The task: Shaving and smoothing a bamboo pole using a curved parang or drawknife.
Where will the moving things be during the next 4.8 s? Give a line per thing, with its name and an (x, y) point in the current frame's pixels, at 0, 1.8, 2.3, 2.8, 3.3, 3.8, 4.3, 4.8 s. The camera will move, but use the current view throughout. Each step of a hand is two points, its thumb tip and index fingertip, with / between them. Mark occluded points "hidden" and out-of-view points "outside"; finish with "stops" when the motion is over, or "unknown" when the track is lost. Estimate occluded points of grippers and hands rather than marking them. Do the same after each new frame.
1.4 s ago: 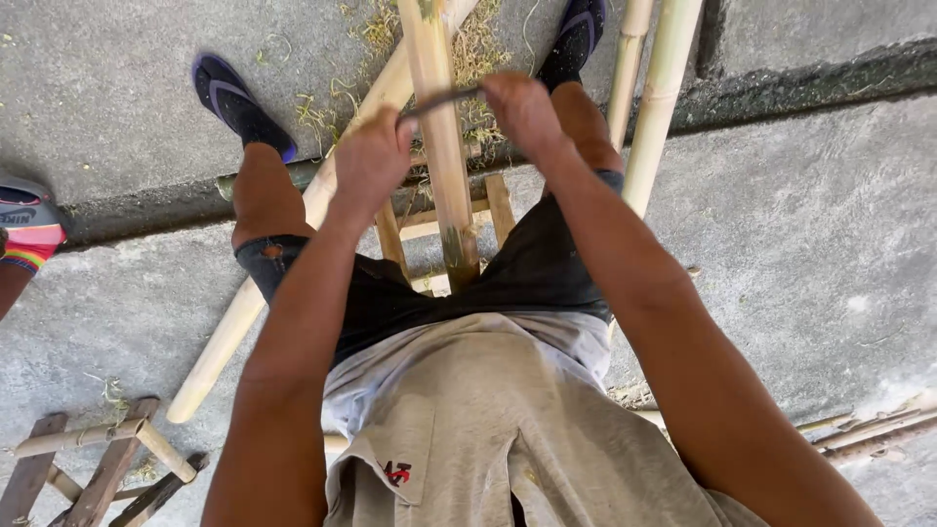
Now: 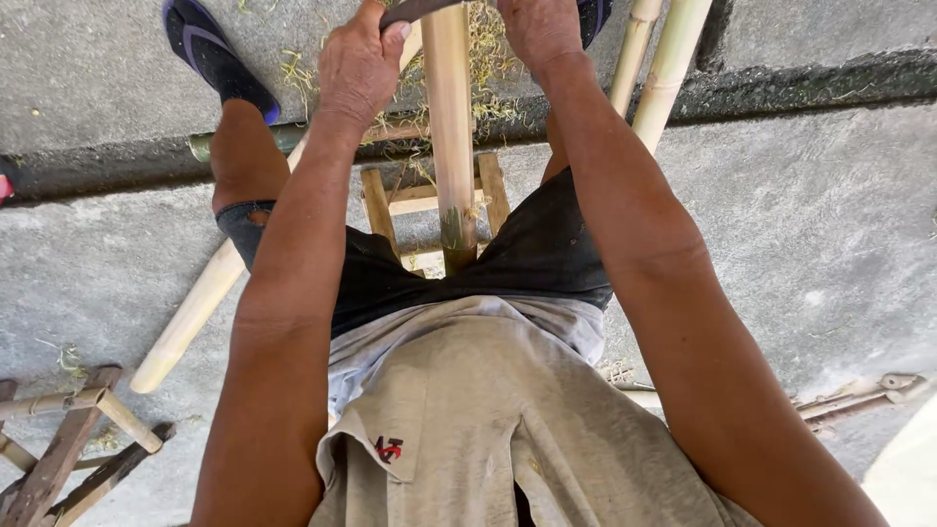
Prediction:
curved dark metal parang knife: (425, 6) (423, 18) (461, 170) (452, 181) (430, 132) (433, 128) (431, 122) (450, 114)
left hand: (404, 27)/(385, 23) (404, 43)/(392, 53) (444, 191)/(427, 191) (437, 186)/(422, 185) (408, 164)/(407, 170) (412, 158)/(412, 166) (412, 152)/(413, 165) (425, 148)/(422, 143)

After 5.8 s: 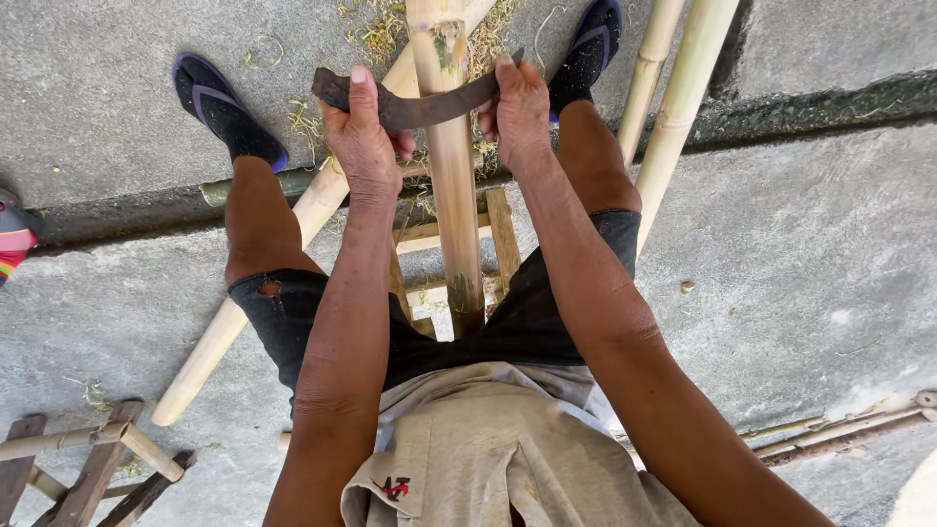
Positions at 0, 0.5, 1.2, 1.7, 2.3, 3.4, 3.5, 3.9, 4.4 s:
curved dark metal parang knife: (425, 111) (420, 84) (417, 103) (422, 119) (424, 105) (424, 103) (423, 83) (423, 75) (433, 100)
left hand: (359, 71)/(361, 87) (369, 47)/(387, 79) (366, 49)/(376, 70) (361, 67)/(371, 94) (356, 56)/(361, 78) (357, 55)/(365, 77) (363, 63)/(371, 82) (360, 19)/(365, 40) (370, 40)/(374, 57)
right hand: (504, 60)/(490, 74) (499, 54)/(480, 54) (491, 64)/(479, 66) (506, 63)/(499, 79) (509, 41)/(499, 53) (507, 58)/(497, 69) (509, 54)/(498, 65) (520, 29)/(506, 43) (524, 67)/(515, 82)

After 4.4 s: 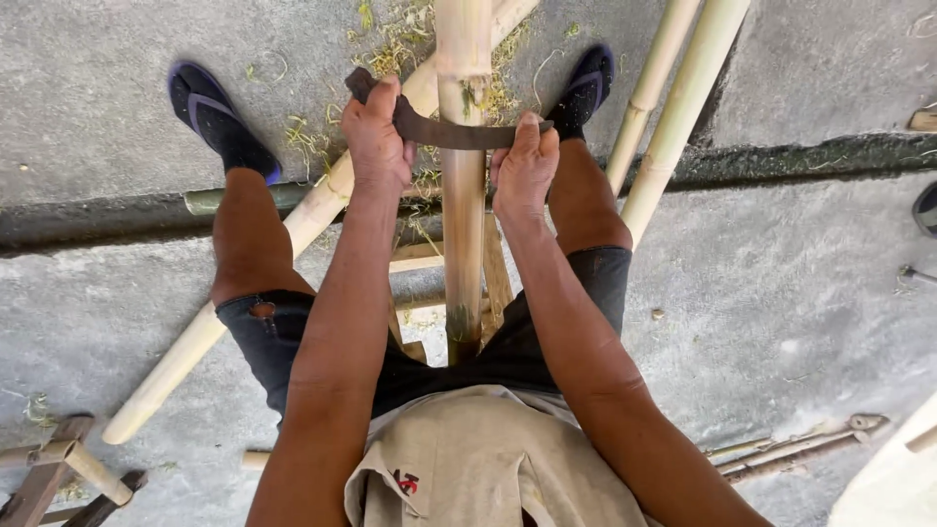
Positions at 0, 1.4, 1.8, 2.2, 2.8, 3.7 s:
curved dark metal parang knife: (444, 135) (446, 148) (440, 134) (439, 115) (441, 116) (464, 173)
left hand: (388, 76)/(390, 91) (394, 84)/(398, 104) (391, 73)/(390, 86) (392, 70)/(395, 86) (398, 49)/(397, 60) (449, 143)/(449, 153)
right hand: (531, 111)/(521, 124) (528, 120)/(515, 128) (524, 105)/(507, 108) (525, 99)/(507, 96) (526, 105)/(508, 98) (546, 133)/(525, 147)

